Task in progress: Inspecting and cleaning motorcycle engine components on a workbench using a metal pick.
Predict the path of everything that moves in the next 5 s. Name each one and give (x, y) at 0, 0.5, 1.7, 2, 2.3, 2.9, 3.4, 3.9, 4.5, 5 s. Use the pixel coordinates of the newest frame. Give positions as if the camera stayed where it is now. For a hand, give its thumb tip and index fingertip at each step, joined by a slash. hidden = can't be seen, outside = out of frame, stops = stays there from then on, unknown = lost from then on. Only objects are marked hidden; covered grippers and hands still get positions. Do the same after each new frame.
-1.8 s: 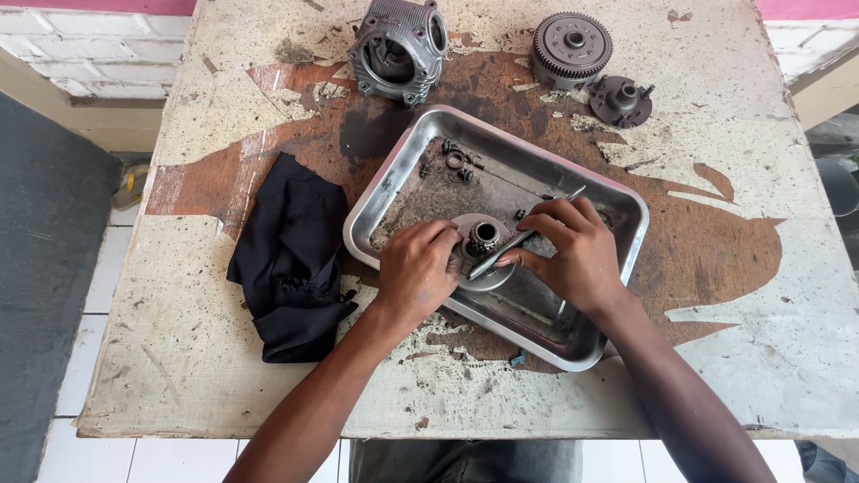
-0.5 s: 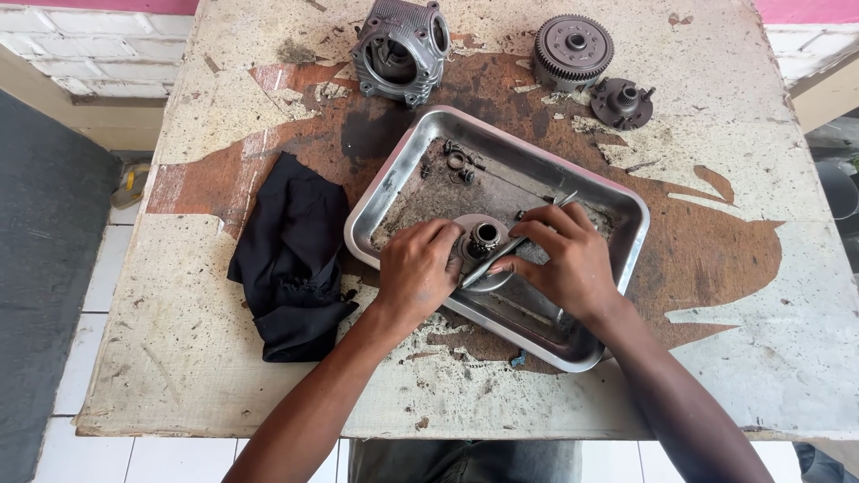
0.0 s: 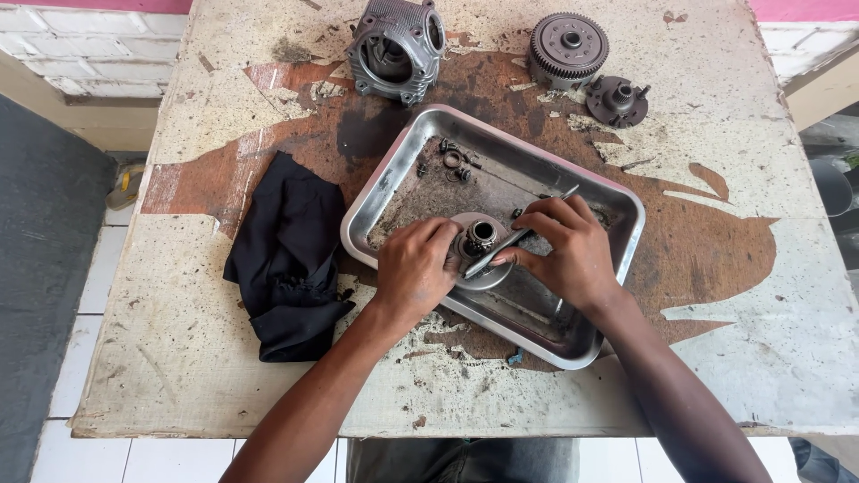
long metal pick tool: (519, 235) (509, 242) (579, 193) (546, 215) (517, 236) (518, 231) (507, 239) (516, 232) (509, 234) (515, 231)
left hand: (448, 248)/(456, 231) (446, 248)/(455, 233) (438, 248)/(455, 236) (442, 253)/(456, 235) (442, 254)/(458, 232) (438, 239)/(453, 220) (434, 245)/(451, 231) (427, 244)/(450, 228) (422, 241)/(447, 211) (418, 238)/(441, 227)
right hand: (493, 256)/(515, 229) (485, 265)/(505, 235) (545, 214)/(568, 189) (522, 239)/(540, 210) (496, 260)/(502, 230) (494, 262)/(509, 226) (486, 271)/(498, 232) (492, 265)/(508, 222) stops

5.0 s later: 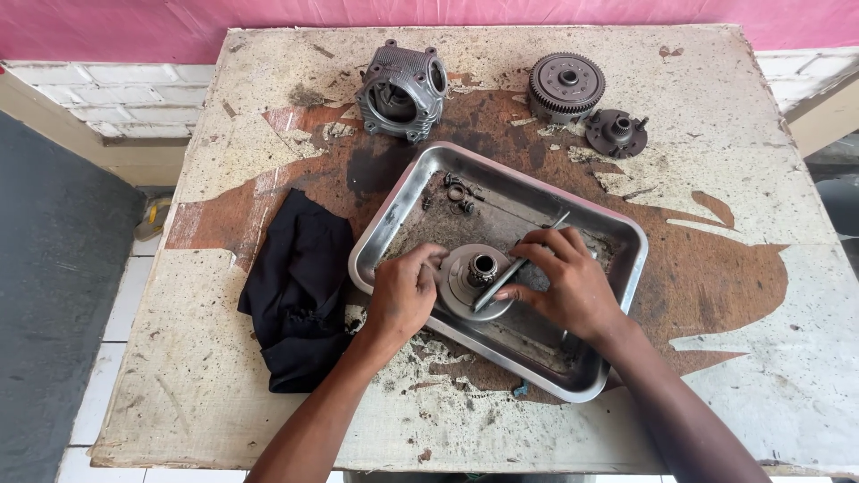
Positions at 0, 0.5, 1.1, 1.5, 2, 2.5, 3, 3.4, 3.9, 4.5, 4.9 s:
left hand: (425, 271)/(447, 260) (435, 290)/(450, 293) (428, 277)/(451, 243) (427, 273)/(449, 250) (439, 283)/(450, 268) (442, 293)/(460, 285) (428, 265)/(443, 257) (443, 280)/(458, 265) (444, 284)/(456, 262) (439, 281)/(455, 264) (436, 279)/(454, 265)
right hand: (496, 293)/(510, 255) (494, 294)/(509, 256) (491, 298)/(504, 259) (501, 290)/(515, 253) (498, 294)/(512, 257) (497, 292)/(512, 257) (494, 290)/(507, 253) (496, 291)/(509, 252) (487, 305)/(497, 271) (497, 289)/(509, 258) (495, 292)/(509, 260)

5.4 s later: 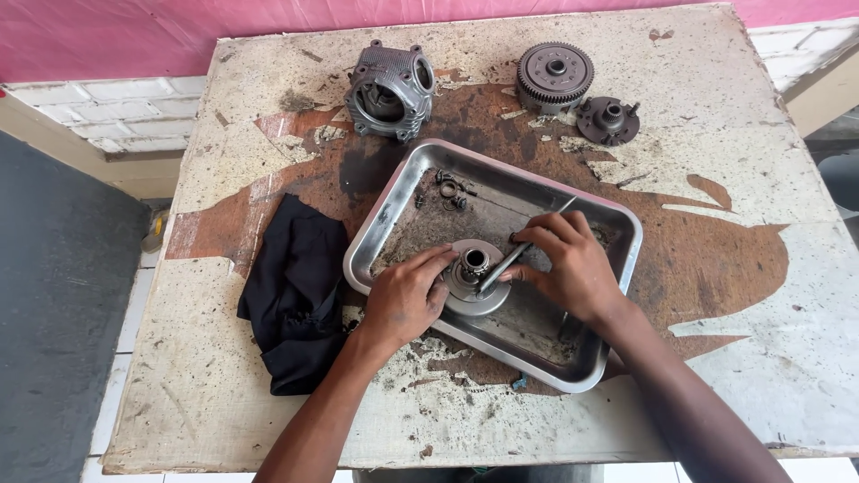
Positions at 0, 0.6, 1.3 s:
long metal pick tool: (525, 246) (508, 265) (527, 246)
right hand: (500, 280)/(514, 243) (487, 296)/(501, 259) (502, 282)/(511, 245)

